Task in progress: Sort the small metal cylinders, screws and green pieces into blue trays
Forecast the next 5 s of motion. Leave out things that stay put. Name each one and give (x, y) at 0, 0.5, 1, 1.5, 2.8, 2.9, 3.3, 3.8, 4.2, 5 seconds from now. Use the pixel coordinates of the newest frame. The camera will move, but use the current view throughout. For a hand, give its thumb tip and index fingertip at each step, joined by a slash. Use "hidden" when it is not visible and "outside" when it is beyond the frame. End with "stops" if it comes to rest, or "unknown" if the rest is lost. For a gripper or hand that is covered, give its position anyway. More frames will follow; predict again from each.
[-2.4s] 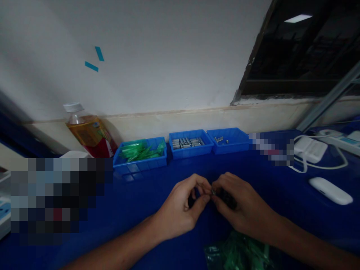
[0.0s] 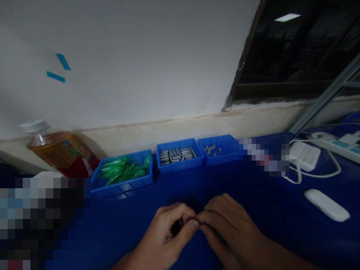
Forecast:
small silver screw: (197, 221) (196, 218) (210, 187) hidden hidden hidden hidden hidden hidden hidden
small silver screw: hidden hidden hidden hidden hidden (215, 236) (206, 241) (199, 225) (200, 226) (202, 228)
left hand: (198, 221)/(197, 232) (196, 221)/(196, 224) (200, 224)/(202, 226) (205, 237)/(211, 231) (212, 259)/(222, 238) (211, 254)/(215, 236) (211, 251)/(210, 240) (205, 231)/(200, 227) (204, 228)/(195, 232) (201, 233)/(200, 230)
right hand: (205, 224)/(199, 223) (206, 216)/(203, 219) (220, 188)/(217, 188) (209, 146)/(209, 149) (214, 190)/(213, 192) (212, 198)/(212, 200) (211, 208)/(210, 210) (209, 219)/(207, 219) (206, 231)/(203, 228) (206, 237)/(204, 230)

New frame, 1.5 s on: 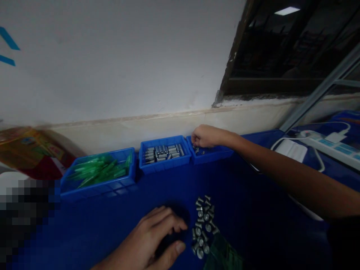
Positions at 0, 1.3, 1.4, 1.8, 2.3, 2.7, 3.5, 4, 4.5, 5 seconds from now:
small silver screw: hidden hidden (193, 242) (183, 247) (176, 231) (177, 233) (177, 237) (179, 237) (177, 237) (210, 138)
left hand: (181, 245)/(189, 237) (187, 268)/(200, 244) (186, 262)/(193, 242) (187, 259)/(187, 246) (183, 238)/(178, 233) (179, 237)/(171, 240) (174, 243)/(176, 237) (180, 253)/(179, 239) (173, 245)/(175, 238) outside/(183, 262)
right hand: (197, 144)/(196, 147) (195, 193)/(196, 194) (193, 201)/(194, 202) (191, 212)/(190, 214) (187, 225)/(185, 224) (181, 239)/(180, 236) (180, 246)/(178, 239) (184, 240)/(188, 245) (180, 248)/(177, 243) (212, 142)/(211, 142)

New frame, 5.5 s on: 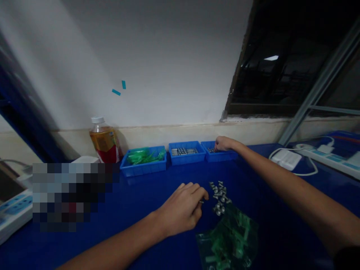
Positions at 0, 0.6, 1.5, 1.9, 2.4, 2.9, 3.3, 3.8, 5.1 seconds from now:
small silver screw: (201, 202) (196, 185) (196, 187) (198, 192) (202, 195) stops
left hand: (198, 206)/(207, 203) (196, 187)/(199, 178) (200, 186)/(198, 184) (200, 182)/(198, 192) (204, 191)/(201, 188) (200, 184)/(199, 190) (202, 192)/(202, 189) (200, 187)/(200, 193) (201, 189)/(201, 188)
right hand: (215, 152)/(216, 151) (209, 152)/(209, 154) (203, 184)/(202, 186) (202, 188)/(201, 188) (206, 187)/(207, 193) (204, 189)/(203, 189) (205, 188)/(206, 194) (205, 190)/(203, 190) (206, 189)/(203, 187)

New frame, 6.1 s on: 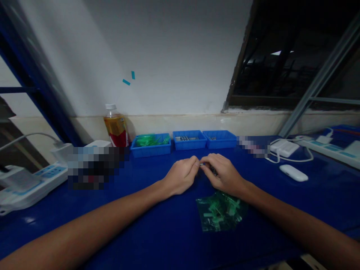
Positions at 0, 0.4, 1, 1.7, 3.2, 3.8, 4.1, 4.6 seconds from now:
small silver screw: (201, 163) (217, 128) hidden hidden hidden hidden hidden hidden
small silver screw: hidden hidden (217, 180) hidden (197, 159) (199, 158) stops
left hand: (200, 162)/(198, 172) (209, 185)/(216, 171) (212, 191)/(219, 185) (199, 162)/(198, 156) (197, 158)/(196, 160) (198, 161)/(200, 155) (198, 159)/(199, 161) (200, 160)/(199, 156)
right hand: (203, 167)/(200, 165) (218, 130)/(219, 132) (213, 142)/(215, 141) (202, 163)/(199, 162) (202, 161)/(198, 162) (201, 159)/(201, 162) stops

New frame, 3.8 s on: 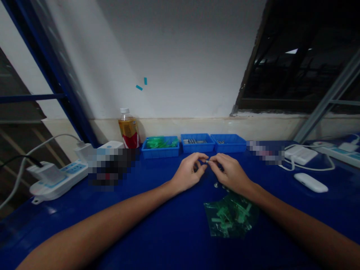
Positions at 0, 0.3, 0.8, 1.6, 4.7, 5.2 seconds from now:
small silver screw: (216, 185) (216, 185) (216, 185) (216, 185) (216, 185) (211, 173)
left hand: (207, 165)/(208, 158) (207, 162)/(207, 165) (208, 164)/(208, 159) (209, 165)/(208, 159) (217, 204)/(217, 190) (219, 188)/(220, 186)
right hand: (210, 163)/(209, 165) (210, 164)/(209, 163) (210, 163)/(209, 163) (211, 162)/(210, 166) (224, 142)/(226, 141) (223, 141)/(226, 141)

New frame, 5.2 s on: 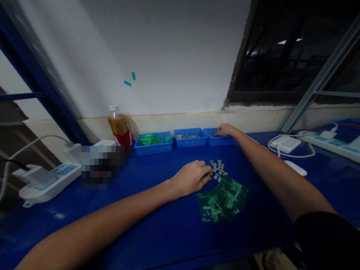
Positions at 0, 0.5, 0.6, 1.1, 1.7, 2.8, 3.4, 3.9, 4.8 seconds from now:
small silver screw: (203, 166) (198, 155) (198, 157) (198, 159) (199, 155) (198, 160) (200, 159) (200, 155) hidden
left hand: (210, 179)/(212, 178) (198, 153)/(197, 158) (199, 152)/(197, 160) (197, 152)/(198, 163) (198, 155)/(198, 160) (199, 157)/(197, 157) (203, 161)/(202, 158) (201, 155)/(201, 163) (210, 177)/(212, 174)
right hand: (215, 134)/(218, 135) (201, 162)/(199, 156) (201, 159)/(200, 156) (202, 161)/(202, 161) (202, 159)/(201, 153) (202, 162)/(202, 164) (199, 156)/(203, 162) (203, 158)/(200, 158) (221, 133)/(219, 136)

